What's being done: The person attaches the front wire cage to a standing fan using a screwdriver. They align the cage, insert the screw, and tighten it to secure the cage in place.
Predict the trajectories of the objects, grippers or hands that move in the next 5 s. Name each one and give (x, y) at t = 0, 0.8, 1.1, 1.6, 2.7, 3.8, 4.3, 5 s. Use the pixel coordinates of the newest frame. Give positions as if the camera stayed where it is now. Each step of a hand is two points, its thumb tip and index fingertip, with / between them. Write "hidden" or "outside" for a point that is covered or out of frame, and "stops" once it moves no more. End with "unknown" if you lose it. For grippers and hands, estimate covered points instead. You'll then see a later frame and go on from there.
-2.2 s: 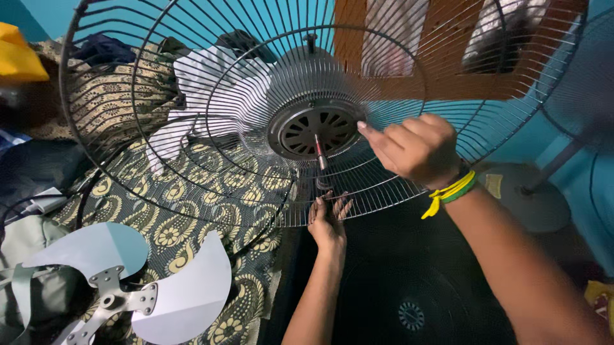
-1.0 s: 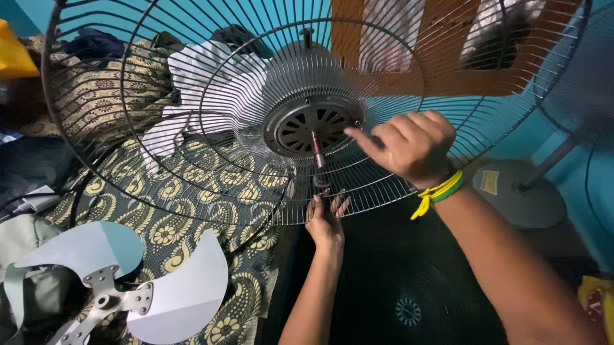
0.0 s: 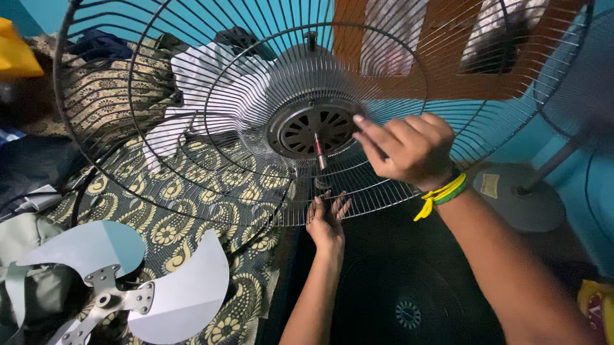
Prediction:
round wire fan cage: (315, 107) (313, 100) (316, 99) (321, 101) (322, 106) (311, 140) (316, 98) (316, 98)
small metal screw: (312, 103) (308, 99) (317, 92) (322, 89) (313, 103) stops
left hand: (315, 198)/(324, 194) (316, 195)/(323, 193) (315, 195)/(324, 192) (318, 195)/(317, 188) (318, 197)/(321, 194) (318, 227)/(323, 222) (342, 246)/(341, 238) (319, 298)/(315, 291)
right hand: (364, 132)/(370, 128) (305, 102)/(326, 100) (316, 102)/(332, 90) (329, 89)/(331, 81) (332, 113)/(319, 99) (396, 327)/(389, 318) (372, 307)/(369, 298) (366, 306)/(367, 306)

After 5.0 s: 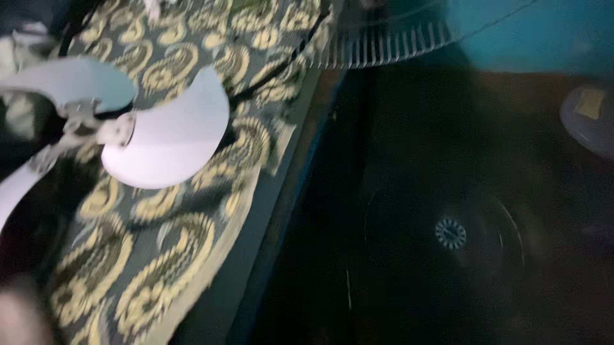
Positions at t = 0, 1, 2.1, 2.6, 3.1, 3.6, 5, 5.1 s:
green-handled screwdriver: hidden (420, 136) hidden outside outside (456, 140) (438, 138) (437, 138)
round wire fan cage: (393, 24) (393, 24) (380, 30) (392, 47) (386, 50) (381, 54) (384, 51) (386, 51)
left hand: (328, 265)/(324, 257) (326, 123)/(300, 87) (380, 106)/(337, 46) (380, 117)/(340, 43) (381, 107)/(350, 37) (381, 95)/(345, 38) stops
right hand: (373, 278)/(374, 277) (418, 180)/(430, 138) outside outside outside (452, 190)/(473, 148) (439, 181)/(440, 137) (439, 180)/(440, 136)

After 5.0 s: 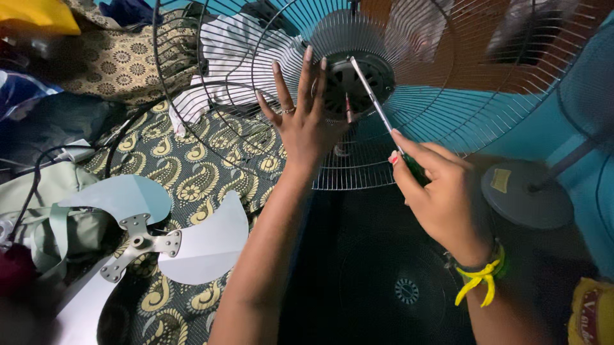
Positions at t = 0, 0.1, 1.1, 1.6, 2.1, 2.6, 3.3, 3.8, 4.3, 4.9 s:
green-handled screwdriver: (390, 130) (389, 130) (393, 132) (399, 131) (389, 130) (422, 127) (411, 130) (407, 131) (407, 131) (397, 130)
right hand: (394, 163)/(391, 130) (394, 162)/(391, 129) (397, 166)/(396, 131) (403, 158)/(416, 149) (402, 157)/(420, 143) (431, 159)/(438, 139) (423, 159)/(429, 148) (421, 163)/(424, 152) (419, 163)/(423, 149) (389, 172)/(411, 139)

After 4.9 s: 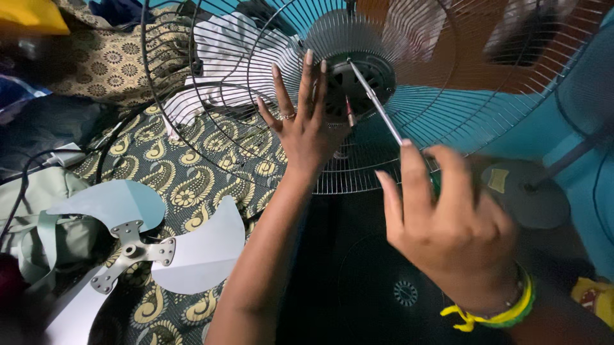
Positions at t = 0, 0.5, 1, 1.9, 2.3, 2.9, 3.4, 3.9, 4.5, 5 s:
green-handled screwdriver: (397, 138) (395, 143) (388, 143) (384, 148) (383, 147) (388, 145) (395, 143) (400, 139) (400, 140) (390, 143)
right hand: (390, 181)/(412, 147) (385, 188)/(404, 172) (374, 216)/(368, 222) (382, 232)/(385, 226) (381, 238)/(384, 231) (394, 230)/(403, 216) (398, 228)/(430, 202) (405, 232)/(455, 196) (402, 220)/(418, 197) (393, 227)/(420, 201)

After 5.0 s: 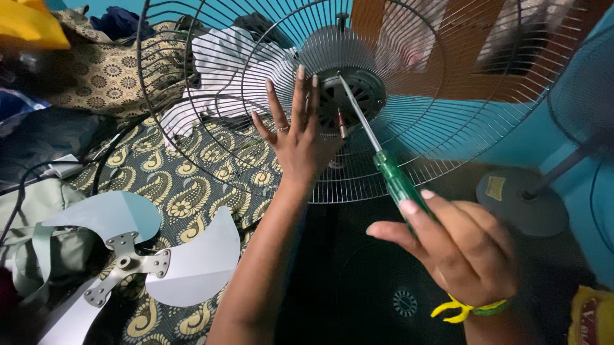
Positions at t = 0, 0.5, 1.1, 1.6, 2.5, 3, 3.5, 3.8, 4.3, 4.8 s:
green-handled screwdriver: (380, 151) (394, 145) (410, 139) (405, 149) (408, 145) (396, 151) (401, 147) (398, 145) (404, 133) (395, 146)
right hand: (385, 232)/(409, 206) (418, 189)/(420, 167) (415, 172)/(444, 169) (429, 174)/(430, 157) (429, 167)/(427, 154) (416, 179)/(413, 167) (415, 171)/(413, 164) (408, 174)/(412, 163) (419, 157)/(434, 141) (387, 173)/(427, 154)

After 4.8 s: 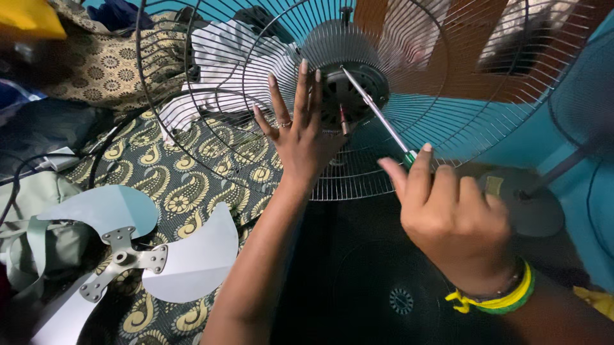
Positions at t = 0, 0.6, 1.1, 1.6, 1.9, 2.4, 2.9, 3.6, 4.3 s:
green-handled screwdriver: (401, 144) (401, 142) (388, 145) (437, 138) (414, 147) (412, 144) (408, 146) (410, 144) (405, 145)
right hand: (392, 170)/(434, 152) (413, 162)/(425, 156) (410, 159)/(417, 155) (448, 163)/(471, 138) (423, 173)/(432, 154) (423, 177)/(431, 153) (419, 177)/(425, 152) (421, 175)/(428, 153) (418, 175)/(423, 152)

